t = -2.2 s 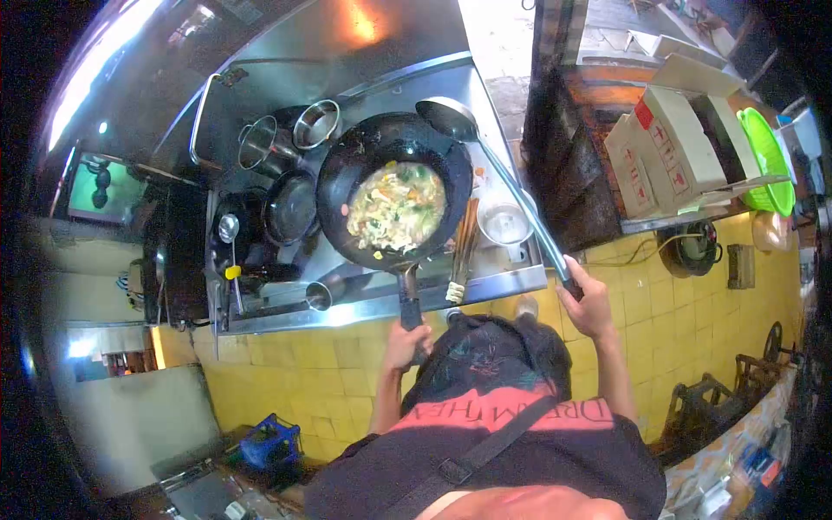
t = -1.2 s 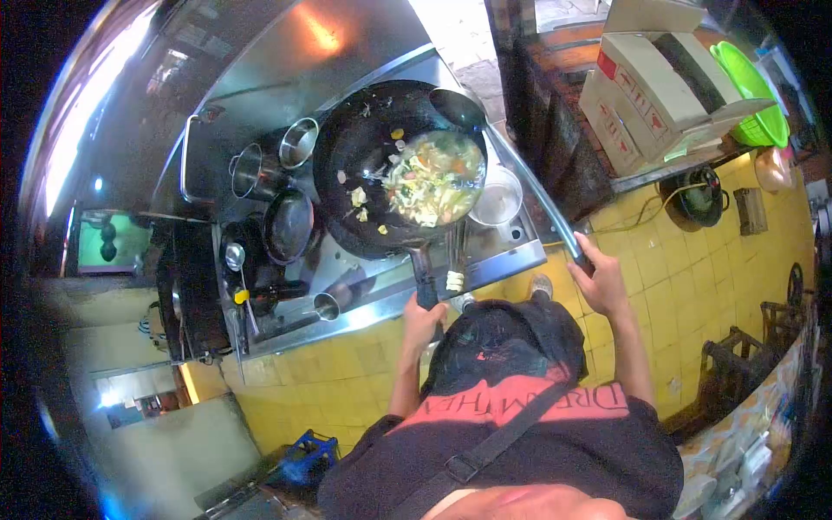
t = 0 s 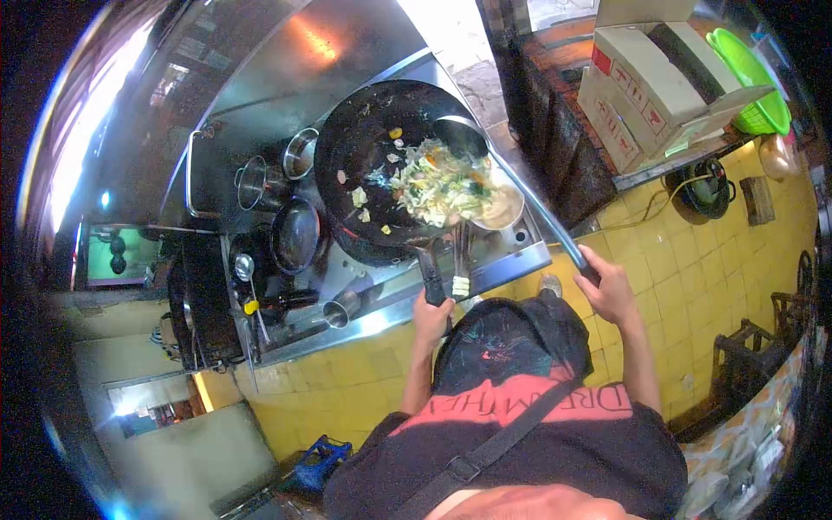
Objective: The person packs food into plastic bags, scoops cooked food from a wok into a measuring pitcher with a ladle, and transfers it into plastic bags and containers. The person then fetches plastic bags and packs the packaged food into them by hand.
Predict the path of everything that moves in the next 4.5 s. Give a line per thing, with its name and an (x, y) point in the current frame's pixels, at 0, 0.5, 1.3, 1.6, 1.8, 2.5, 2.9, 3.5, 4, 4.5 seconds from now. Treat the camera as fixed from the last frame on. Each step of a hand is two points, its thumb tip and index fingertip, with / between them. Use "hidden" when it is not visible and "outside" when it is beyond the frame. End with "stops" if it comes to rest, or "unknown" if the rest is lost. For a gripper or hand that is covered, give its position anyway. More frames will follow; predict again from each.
black wok with handle: (400, 165) (402, 162) (407, 154) (406, 151) (409, 149) (414, 144) (419, 139) (424, 135) (424, 133) (414, 128)
long steel ladle with dark grip: (517, 183) (516, 173) (518, 179) (513, 191) (527, 206) (532, 208) (505, 167) (509, 157) (522, 197) (516, 211)
left hand: (451, 296)/(445, 292) (449, 297)/(442, 289) (448, 291)/(439, 285) (447, 289)/(439, 283) (446, 287)/(437, 280) (442, 287)/(431, 278) (441, 287)/(429, 277) (444, 287)/(430, 279) (443, 277)/(430, 266) (439, 275)/(424, 265)
right hand: (579, 277)/(583, 243) (583, 267)/(586, 237) (580, 275)/(585, 244) (582, 279)/(584, 249) (605, 290)/(603, 261) (606, 277)/(599, 250) (565, 257)/(564, 228) (555, 254)/(558, 224) (578, 285)/(579, 256) (596, 278)/(589, 255)

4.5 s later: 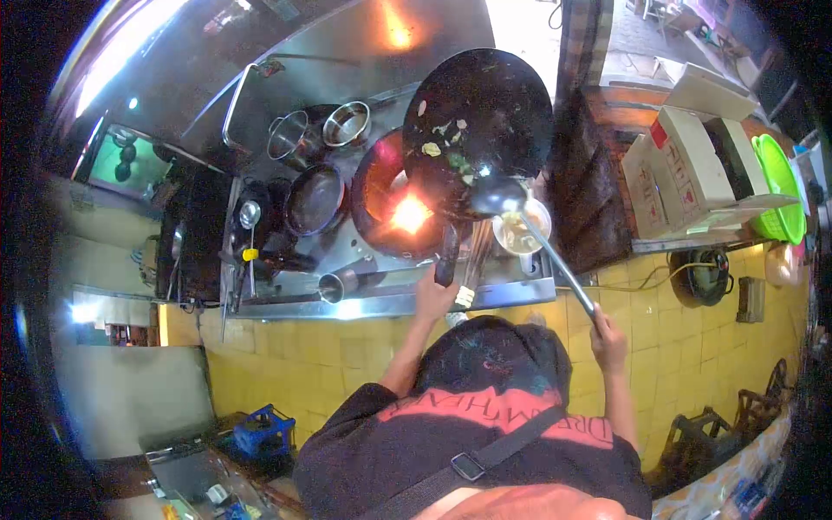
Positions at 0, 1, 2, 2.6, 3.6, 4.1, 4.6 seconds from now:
black wok with handle: (477, 135) (475, 143) (482, 134) (478, 135) (469, 141) (462, 149) (407, 187)
long steel ladle with dark grip: (542, 242) (531, 205) (570, 247) (564, 248) (568, 255) (579, 265) (537, 211)
left hand: (456, 279)/(444, 265) (458, 287)/(447, 277) (455, 277)/(443, 264) (453, 279)/(443, 267) (442, 286)/(432, 273) (437, 287)/(426, 283) (419, 296)/(416, 293)
right hand: (596, 323)/(597, 301) (565, 292)/(571, 269) (609, 340)/(616, 314) (612, 329)/(612, 306) (616, 340)/(618, 321) (630, 354)/(632, 333) (567, 330)/(573, 298)

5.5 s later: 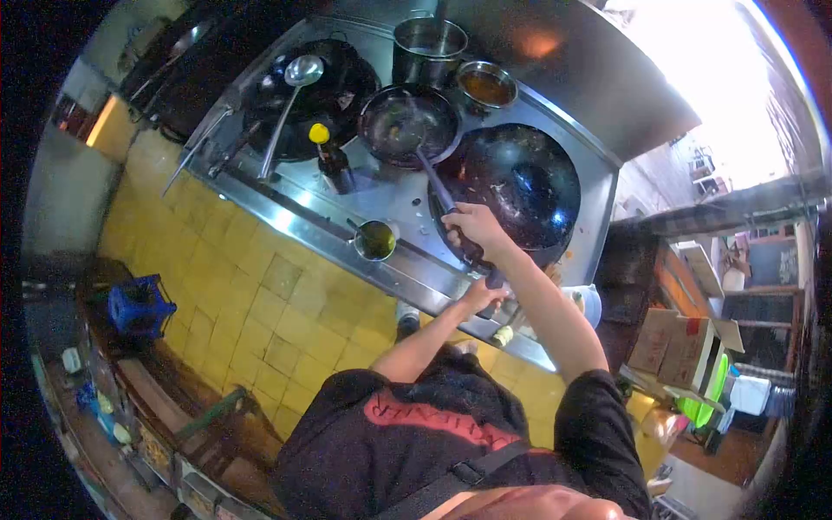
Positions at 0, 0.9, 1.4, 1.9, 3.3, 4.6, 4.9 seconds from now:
long steel ladle with dark grip: (435, 182) (529, 248) (482, 166) (436, 185) (516, 251) hidden hidden
translucent plastic measuring pitcher: (584, 307) (584, 307) (584, 307) (584, 307) (564, 302) (555, 519) outside
left hand: (506, 290)/(504, 290) (430, 311)/(424, 304) (431, 314)/(425, 306) (373, 344)/(374, 345) (434, 365)/(427, 359) (554, 434)/(547, 434) (551, 411)/(550, 407)
right hand: (447, 215)/(448, 216) (540, 317)/(541, 294) (499, 241)/(505, 208) (470, 226)/(465, 213) (546, 326)/(551, 324) outside outside

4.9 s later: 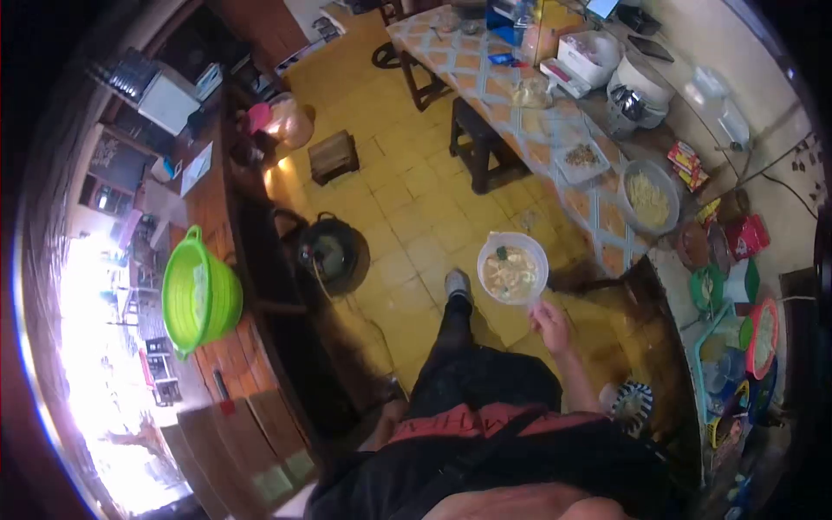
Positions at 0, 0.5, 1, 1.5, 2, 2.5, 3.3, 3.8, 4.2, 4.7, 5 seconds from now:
translucent plastic measuring pitcher: (512, 269) (497, 157) (494, 88) (498, 84) (498, 78) stops
left hand: (410, 404)/(408, 401) (389, 192)/(391, 192) (462, 72)/(466, 80) (472, 62)/(477, 65) (476, 59)/(482, 61) (476, 63)/(479, 67) (477, 67)/(478, 72) (483, 55)/(485, 60) (475, 48)/(479, 53) (460, 37)/(462, 42) (481, 17)/(484, 19)
right hand: (537, 300)/(532, 307) (518, 177)/(510, 187) (499, 94)/(492, 101) (488, 87)/(492, 90) (487, 79)/(493, 84) (510, 49)/(515, 49) (518, 12)/(514, 14) outside outside outside outside

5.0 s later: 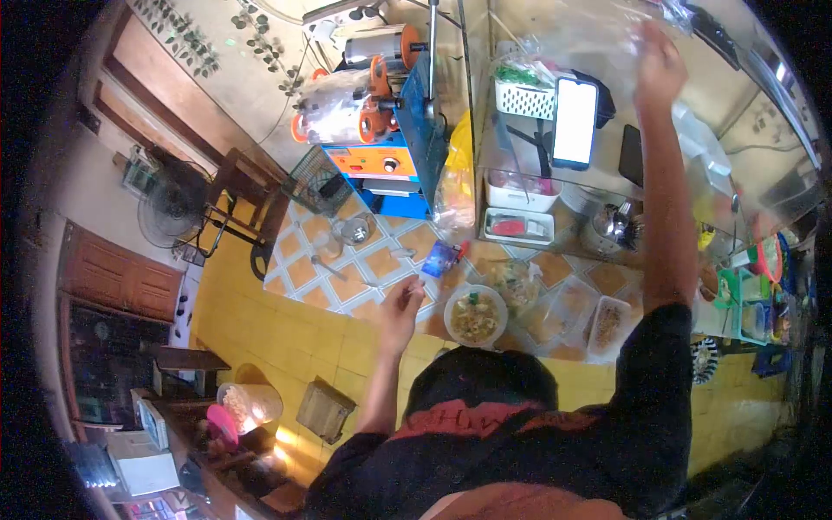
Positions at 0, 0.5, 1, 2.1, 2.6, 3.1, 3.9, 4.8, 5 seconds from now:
clear plastic bag: (605, 32) (531, 310) (496, 332) (469, 342) (474, 331) (463, 306) (459, 297) (446, 301) (440, 308)
left hand: (421, 288)/(418, 276) (517, 303)/(515, 277) (452, 297)/(452, 301) (443, 351)/(438, 342) (435, 331)/(449, 327) (431, 310)/(433, 299) (457, 335)/(447, 297) (454, 342)/(431, 318) (452, 345)/(431, 326)
right hand: (648, 29)/(644, 22) (542, 286)/(540, 276) (525, 290)/(525, 274) (487, 349)/(476, 331) (510, 323)/(507, 308) (483, 326)/(486, 320) (492, 334)/(490, 290) (485, 340)/(481, 290) (479, 343)/(475, 295)

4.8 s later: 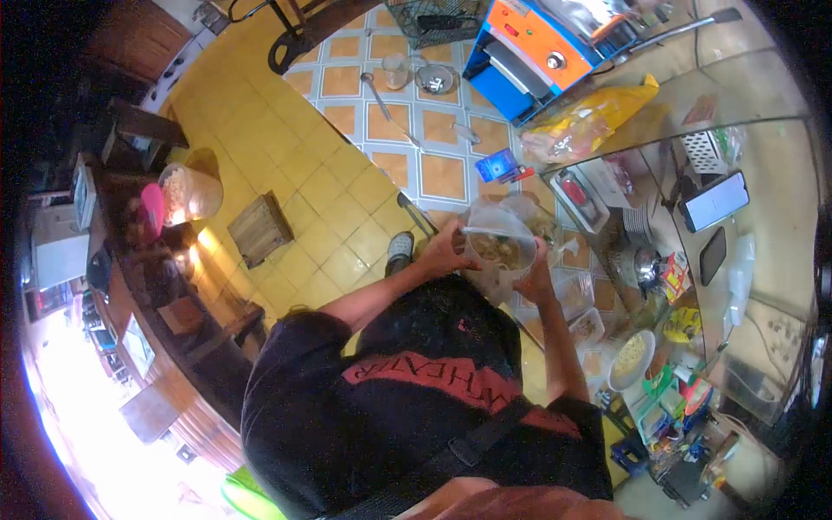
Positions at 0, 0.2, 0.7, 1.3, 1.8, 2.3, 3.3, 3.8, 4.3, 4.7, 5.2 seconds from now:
translucent plastic measuring pitcher: (498, 253) (491, 259) (494, 268) (513, 282) (516, 278) (518, 269) (525, 265) (525, 276) (524, 277) (525, 268) (545, 267)
clear plastic bag: (499, 221) (490, 223) (488, 228) (492, 234) (494, 234) (490, 230) (498, 227) (491, 231) (509, 240) (506, 233) (501, 232)
left hand: (479, 264)/(468, 222) (478, 267)/(463, 231) (487, 265)/(466, 237) (504, 267)/(477, 253) (505, 258)/(482, 251) (505, 246)/(479, 248) (502, 236)/(488, 249) (482, 239)/(483, 247) (481, 238)/(480, 245) (478, 231)/(480, 238) (480, 229)/(480, 234)
right hand: (501, 279)/(531, 232) (494, 277)/(522, 232) (504, 271)/(526, 234) (526, 274)/(544, 238) (529, 261)/(541, 242) (528, 241)/(529, 238) (538, 235)/(543, 239) (539, 257)/(546, 238) (536, 287)/(548, 235) (534, 294)/(554, 236) (545, 308)/(580, 262)

